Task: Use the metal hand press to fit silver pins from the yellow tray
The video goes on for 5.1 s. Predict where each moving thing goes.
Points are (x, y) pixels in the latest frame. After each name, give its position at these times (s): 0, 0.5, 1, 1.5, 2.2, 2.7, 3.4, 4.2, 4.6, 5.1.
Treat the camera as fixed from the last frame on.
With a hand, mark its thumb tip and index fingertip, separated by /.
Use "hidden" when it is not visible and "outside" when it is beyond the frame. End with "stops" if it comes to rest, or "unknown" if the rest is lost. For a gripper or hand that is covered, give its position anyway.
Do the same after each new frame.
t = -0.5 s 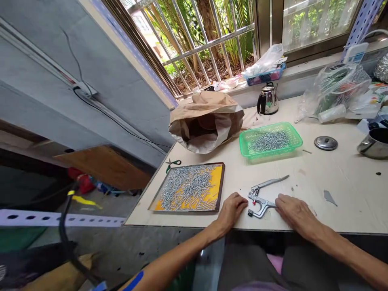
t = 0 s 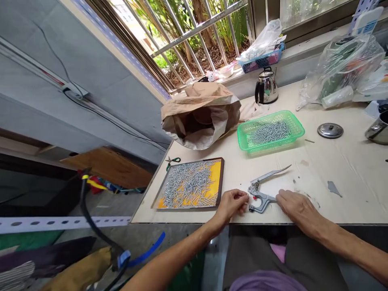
metal hand press: (265, 198) (265, 201) (265, 204) (265, 204) (277, 197) (263, 194) (261, 200) (264, 204) stops
silver pin: (249, 200) (254, 206) (254, 214) (254, 213) hidden hidden hidden hidden hidden hidden
silver pin: hidden hidden hidden hidden hidden hidden hidden hidden (244, 204) (253, 212)
left hand: (249, 196)/(249, 199) (259, 207)/(252, 210) (261, 213)/(253, 216) (256, 210)/(250, 218) (280, 203)/(276, 197) (285, 210)/(285, 196) (271, 251)/(272, 244) (209, 180)/(210, 183) (245, 206)/(243, 206) (257, 210)/(251, 213)
right hand: (288, 200)/(283, 209) (288, 203)/(280, 210) (284, 210)/(271, 177) (283, 205)/(269, 182) (286, 199)/(285, 197) (286, 193)/(282, 182) (254, 210)/(256, 213) (270, 202)/(271, 207) (279, 204)/(280, 214) (282, 204)/(276, 213)

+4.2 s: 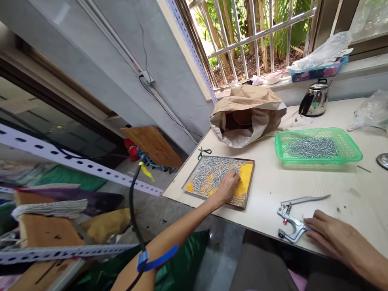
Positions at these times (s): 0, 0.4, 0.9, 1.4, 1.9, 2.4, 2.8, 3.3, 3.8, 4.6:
metal hand press: (298, 224) (297, 223) (300, 224) (300, 226) (300, 225) (299, 224) (311, 229) (315, 220) (298, 219) (292, 221)
silver pin: hidden (275, 216) (284, 228) (284, 230) (283, 230) (282, 229) hidden hidden hidden hidden
left hand: (237, 179)/(238, 183) (277, 219)/(273, 218) (292, 227)/(280, 228) (289, 231)/(280, 234) (287, 231)/(279, 232) (288, 230)/(279, 234) (311, 240)/(319, 214) (315, 225)/(310, 220) (341, 267)/(336, 240) (243, 195)/(246, 196)
right hand: (307, 224)/(306, 230) (317, 229)/(317, 242) (324, 231)/(313, 239) (326, 236)/(316, 243) (312, 238)/(308, 201) (316, 233)/(307, 203) (318, 236)/(311, 205) (324, 222)/(322, 229) (324, 202)/(317, 200) (279, 193)/(274, 199)

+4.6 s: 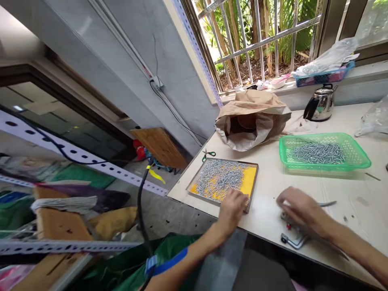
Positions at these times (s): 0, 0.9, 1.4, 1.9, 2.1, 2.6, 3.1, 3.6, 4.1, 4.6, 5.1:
metal hand press: (297, 228) (302, 229) (302, 230) (302, 231) (302, 231) (310, 231) (326, 231) (300, 224) (297, 229) stops
left hand: (247, 199)/(250, 200) (287, 227)/(283, 229) (288, 234)/(284, 238) (284, 234)/(281, 240) (284, 234)/(281, 241) (306, 240)/(305, 223) (316, 238)/(312, 229) (330, 257)/(333, 239) (348, 290)/(340, 261) (245, 193)/(247, 198) (244, 199)/(245, 200)
right hand: (283, 198)/(278, 204) (327, 243)/(318, 249) (326, 244)/(314, 247) (317, 243)/(310, 206) (316, 242)/(312, 209) (318, 243)/(317, 225) (331, 237)/(332, 239) (330, 218)/(325, 212) (286, 227)/(289, 231) (295, 174)/(290, 175) unknown

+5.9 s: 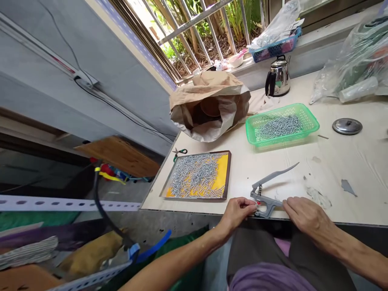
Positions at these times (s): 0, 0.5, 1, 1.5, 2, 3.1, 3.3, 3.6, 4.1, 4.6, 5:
metal hand press: (269, 200) (269, 200) (270, 199) (271, 200) (284, 192) (264, 197) (264, 197) (264, 197) (267, 197) (271, 199) (271, 199)
silver pin: hidden hidden hidden hidden hidden hidden hidden hidden (224, 181) (259, 205) (259, 207)
left hand: (260, 205)/(256, 207) (264, 208)/(256, 211) (264, 208)/(256, 211) (263, 203)/(259, 203) (288, 198)/(286, 187) (295, 247)/(296, 238) (227, 194)/(232, 193) (219, 183)/(219, 186) (223, 183)/(226, 185) (263, 204)/(257, 207) (263, 208)/(257, 211)
right hand: (291, 203)/(287, 211) (293, 203)/(287, 211) (285, 202)/(277, 173) (286, 200)/(287, 188) (292, 193)/(289, 188) (261, 200)/(262, 202) (253, 197)/(254, 202) (256, 143)/(252, 139) (278, 196)/(278, 198) (293, 203)/(284, 210) (290, 203)/(283, 209)

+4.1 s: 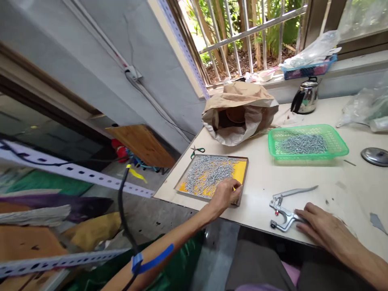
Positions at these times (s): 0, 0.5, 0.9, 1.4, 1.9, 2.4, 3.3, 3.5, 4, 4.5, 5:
metal hand press: (288, 213) (293, 216) (292, 216) (292, 217) (304, 220) (314, 214) (288, 214) (294, 210) (294, 210) (294, 210) (302, 211)
silver pin: (240, 187) (275, 220) (275, 222) (275, 223) hidden hidden hidden hidden hidden hidden hidden
silver pin: hidden hidden hidden hidden hidden hidden hidden hidden hidden (255, 186) (284, 208)
left hand: (240, 189)/(242, 191) (281, 220)/(273, 221) (278, 224)/(272, 226) (281, 225)/(271, 226) (299, 228)/(301, 208) (312, 224)/(307, 213) (326, 254)/(324, 231) (293, 241)/(301, 236) (237, 194)/(237, 197) (253, 188)/(254, 189) (286, 206)/(283, 209)
right hand: (298, 216)/(296, 217) (315, 226)/(303, 232) (310, 225)/(301, 231) (302, 223)/(294, 191) (305, 226)/(296, 194) (313, 220)/(309, 215) (291, 195)/(287, 197) (274, 219)/(276, 224) (281, 196)/(280, 203) (298, 148)/(291, 142) (314, 221)/(314, 226)

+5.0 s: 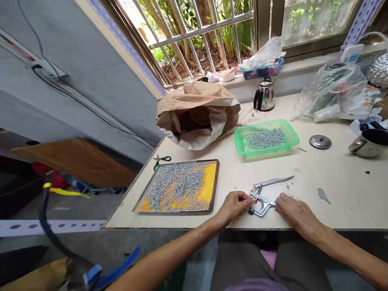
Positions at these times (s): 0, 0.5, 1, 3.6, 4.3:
silver pin: (253, 202) (253, 210) (252, 218) hidden hidden
left hand: (254, 200)/(252, 203) (255, 211)/(250, 213) (255, 219)/(248, 223) (200, 188)/(201, 191) (195, 186)/(196, 190)
right hand: (279, 206)/(279, 211) (280, 205)/(277, 211) (275, 215)/(269, 185) (272, 197)/(269, 194) (279, 206)/(274, 203)

